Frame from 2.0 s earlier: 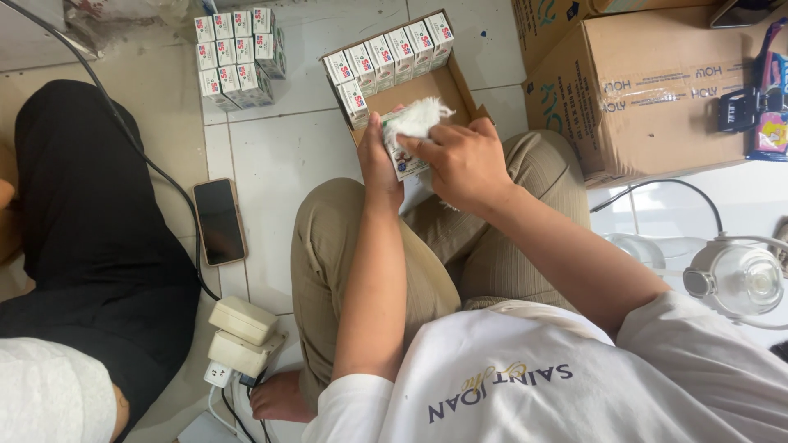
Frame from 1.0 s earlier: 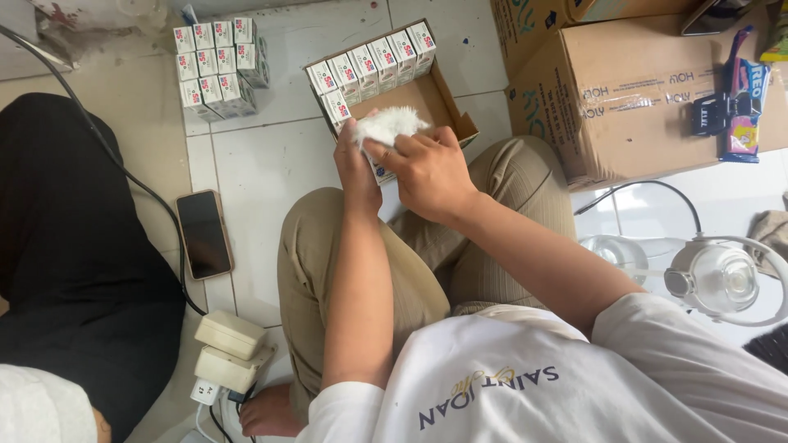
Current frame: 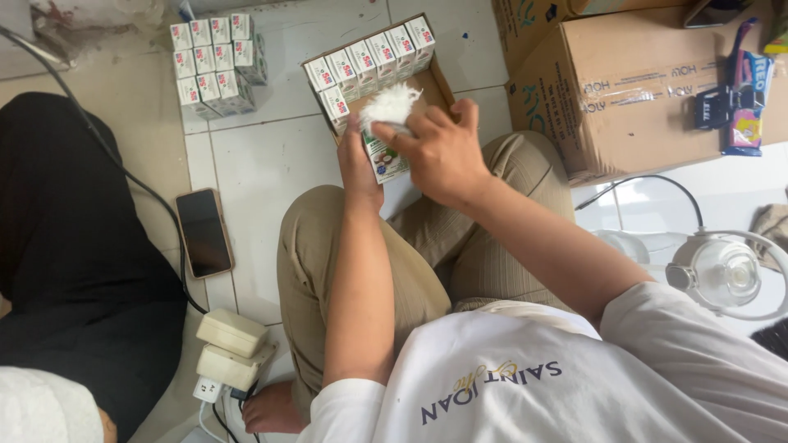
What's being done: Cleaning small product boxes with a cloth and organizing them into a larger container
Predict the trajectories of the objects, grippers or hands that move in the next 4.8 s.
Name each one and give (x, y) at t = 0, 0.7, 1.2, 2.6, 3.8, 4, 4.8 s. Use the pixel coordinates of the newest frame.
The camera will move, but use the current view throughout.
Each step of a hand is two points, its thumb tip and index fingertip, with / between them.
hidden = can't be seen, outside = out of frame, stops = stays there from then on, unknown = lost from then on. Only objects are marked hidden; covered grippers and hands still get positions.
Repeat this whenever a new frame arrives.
small green and white carton: (385, 149) (385, 148) (383, 146) (376, 138) (369, 137) (369, 139) (367, 132)
white fluffy cloth: (392, 110) (387, 108) (394, 110) (404, 129) (441, 176) (444, 149) (402, 185)
left hand: (350, 119)/(372, 115) (349, 115)/(372, 110) (341, 113)/(371, 111) (339, 112)/(363, 105) (324, 115)/(344, 104) (325, 115)/(345, 104) (322, 107)/(344, 99)
right hand: (401, 134)/(381, 130) (411, 135)/(373, 123) (425, 128)/(390, 127) (420, 153)/(395, 148) (445, 143)/(431, 139) (459, 118)/(459, 120) (399, 179)/(404, 175)

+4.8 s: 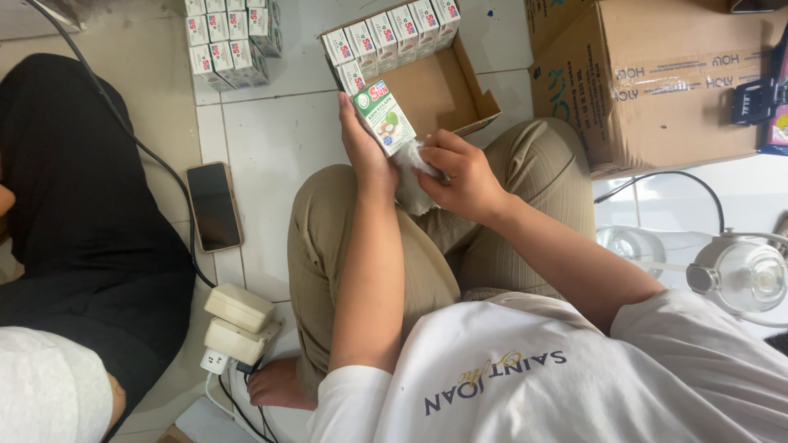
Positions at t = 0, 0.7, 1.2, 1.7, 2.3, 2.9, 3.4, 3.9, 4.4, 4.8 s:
white fluffy cloth: (416, 175) (408, 149) (404, 163) (409, 134) (400, 137) (395, 143) (410, 134) (413, 130) (400, 134) (389, 146)
left hand: (339, 90)/(361, 84) (341, 98)/(363, 86) (336, 100)/(360, 88) (342, 94)/(363, 90) (334, 96)/(361, 82) (322, 104)/(359, 89) (322, 95)/(350, 78) (331, 94)/(353, 77) (350, 100)/(371, 91) (334, 95)/(357, 86)
right hand: (413, 168)/(419, 164) (403, 169)/(399, 133) (418, 174)/(401, 156) (433, 169)/(410, 139) (415, 160)/(399, 143) (418, 163)/(397, 149) (434, 160)/(413, 139) (433, 157)/(412, 137) (424, 159)/(401, 143) (420, 170)/(392, 154)

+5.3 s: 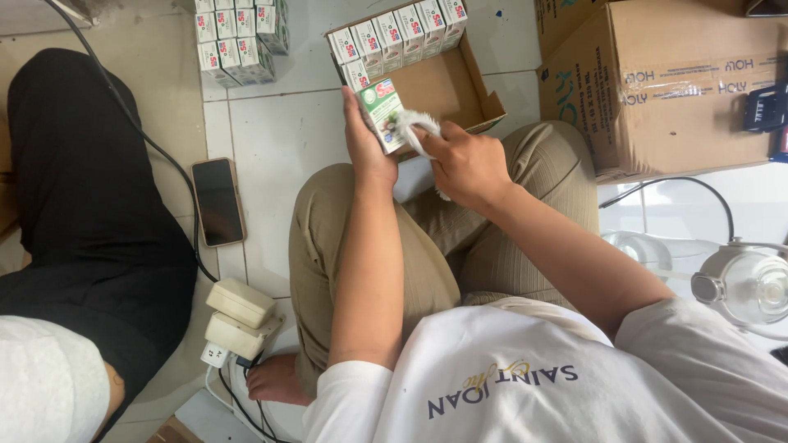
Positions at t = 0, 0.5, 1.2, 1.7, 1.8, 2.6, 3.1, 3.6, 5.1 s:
small green and white carton: (384, 116) (385, 119) (379, 116) (391, 124) (391, 124) (396, 122) (395, 122) (401, 124) (376, 117)
white fluffy cloth: (417, 129) (409, 133) (409, 142) (426, 130) (431, 124) (418, 125) (416, 152) (400, 110) (388, 146)
left hand: (344, 89)/(363, 82) (344, 92)/(371, 81) (333, 93)/(365, 79) (349, 94)/(384, 87) (350, 91)/(387, 83) (360, 94)/(392, 81) (357, 93)/(385, 85) (366, 92)/(388, 91) (337, 94)/(356, 87)
right hand: (440, 155)/(419, 138) (435, 161)/(408, 142) (439, 164)/(410, 149) (460, 147)/(430, 141) (458, 145)/(432, 132) (442, 151)/(419, 121) (445, 174)/(416, 152) (432, 139)/(397, 118) (421, 174)/(391, 154)

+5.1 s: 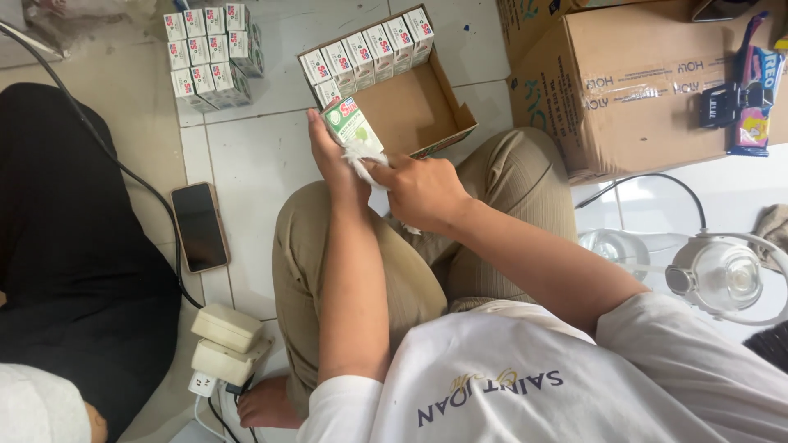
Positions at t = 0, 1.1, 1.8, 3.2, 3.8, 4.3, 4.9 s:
small green and white carton: (353, 133) (368, 136) (373, 137) (381, 143) (378, 146) (372, 145) (377, 125)
white fluffy cloth: (366, 161) (393, 146) (385, 167) (392, 127) (378, 133) (384, 140) (396, 113)
left hand: (313, 113)/(331, 104) (333, 110)/(352, 100) (349, 116)/(360, 120) (352, 110)/(371, 118) (350, 108)/(370, 122) (347, 111)/(363, 116) (343, 93)/(365, 103)
right hand: (401, 186)/(370, 169) (411, 183)/(400, 159) (395, 205)/(392, 178) (416, 164)/(395, 134) (399, 174)/(380, 142) (399, 183)/(390, 148) (405, 158)/(400, 125)

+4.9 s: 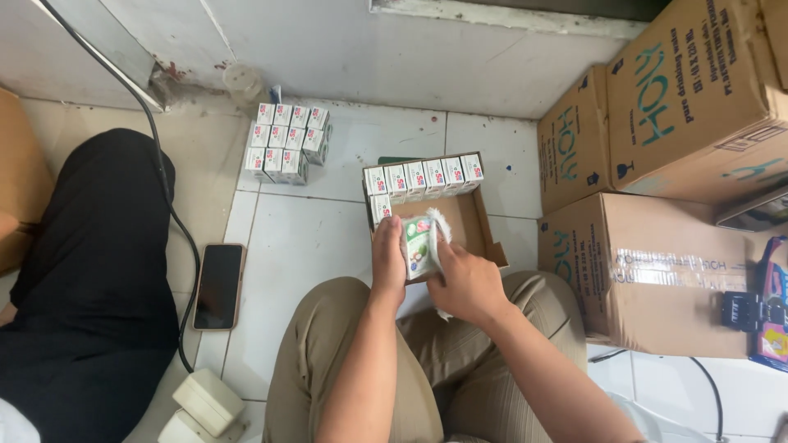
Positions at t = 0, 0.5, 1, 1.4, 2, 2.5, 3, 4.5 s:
small green and white carton: (420, 247) (414, 241) (414, 243) (410, 242) (407, 251) (394, 255) (392, 255) (406, 254)
white fluffy cloth: (438, 236) (426, 232) (428, 237) (418, 249) (412, 262) (411, 284) (420, 276) (406, 295)
left hand: (398, 215)/(414, 224) (396, 212)/(408, 219) (397, 212)/(412, 218) (386, 214)/(405, 215) (374, 225)/(405, 220) (350, 236)/(376, 217) (347, 236)/(379, 215) (373, 232)/(400, 221)
right hand: (437, 280)/(439, 246) (426, 281)/(423, 231) (434, 281)/(427, 238) (422, 289)/(419, 254) (414, 305)/(413, 261) (418, 330)/(418, 287) (430, 324)/(422, 283) (423, 338)/(412, 305)

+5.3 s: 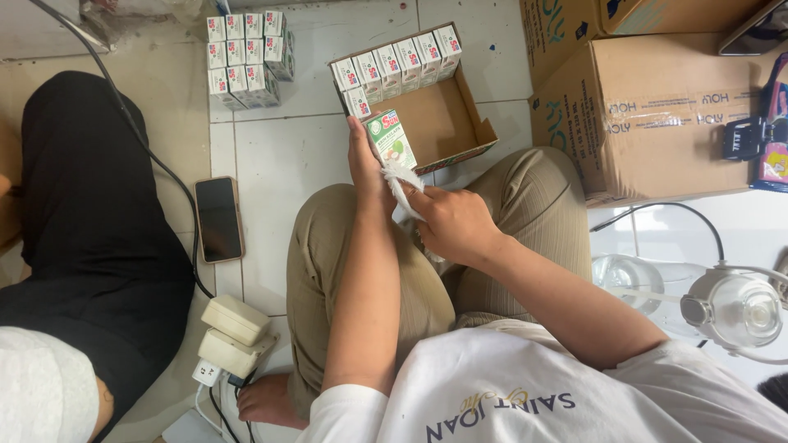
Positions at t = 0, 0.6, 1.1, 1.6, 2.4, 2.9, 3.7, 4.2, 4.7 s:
white fluffy cloth: (403, 187) (405, 189) (408, 184) (410, 155) (406, 168) (409, 170) (407, 134) (403, 133) (396, 117)
left hand: (350, 120)/(375, 114) (349, 118)/(375, 113) (349, 120)/(375, 115) (365, 121)/(390, 115) (351, 113)/(371, 110) (354, 115)/(375, 116) (363, 121)/(381, 120) (352, 115)/(380, 114) (347, 103)/(371, 102)
right hand: (428, 227)/(406, 188) (428, 228)/(409, 189) (432, 218)/(414, 186) (430, 195)/(412, 158) (421, 206)/(408, 168) (427, 209)/(411, 167) (420, 181)/(414, 141) (417, 179)/(405, 127) (409, 165)/(398, 116)

